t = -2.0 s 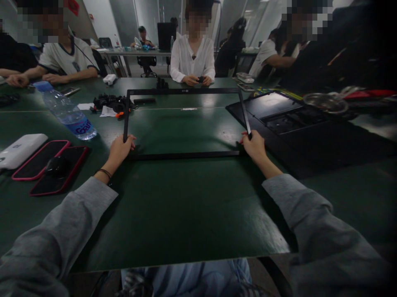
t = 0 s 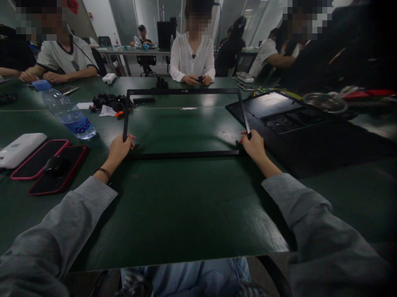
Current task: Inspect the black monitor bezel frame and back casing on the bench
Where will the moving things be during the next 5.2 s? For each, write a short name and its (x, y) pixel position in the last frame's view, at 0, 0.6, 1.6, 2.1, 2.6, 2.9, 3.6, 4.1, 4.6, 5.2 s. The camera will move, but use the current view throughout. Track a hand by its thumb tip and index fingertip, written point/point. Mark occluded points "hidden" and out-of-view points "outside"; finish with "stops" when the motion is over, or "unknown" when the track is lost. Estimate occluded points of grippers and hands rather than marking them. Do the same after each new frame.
black monitor bezel frame: (185, 121) (185, 122) (185, 122) (185, 122) (185, 122) (185, 122) (185, 122) (186, 111) (189, 97) (184, 131)
left hand: (132, 137)/(135, 139) (132, 137)/(135, 139) (132, 137)/(135, 140) (132, 137)/(135, 139) (132, 137)/(135, 139) (132, 137)/(135, 139) (132, 137)/(135, 140) (126, 128)/(130, 133) (122, 126)/(123, 127) (134, 139)/(132, 144)
right hand: (244, 138)/(242, 134) (244, 138)/(242, 135) (243, 138)/(242, 135) (243, 138)/(242, 135) (243, 138)/(242, 134) (243, 138)/(242, 134) (243, 138)/(242, 135) (250, 128)/(249, 126) (256, 126)/(257, 121) (241, 138)/(242, 134)

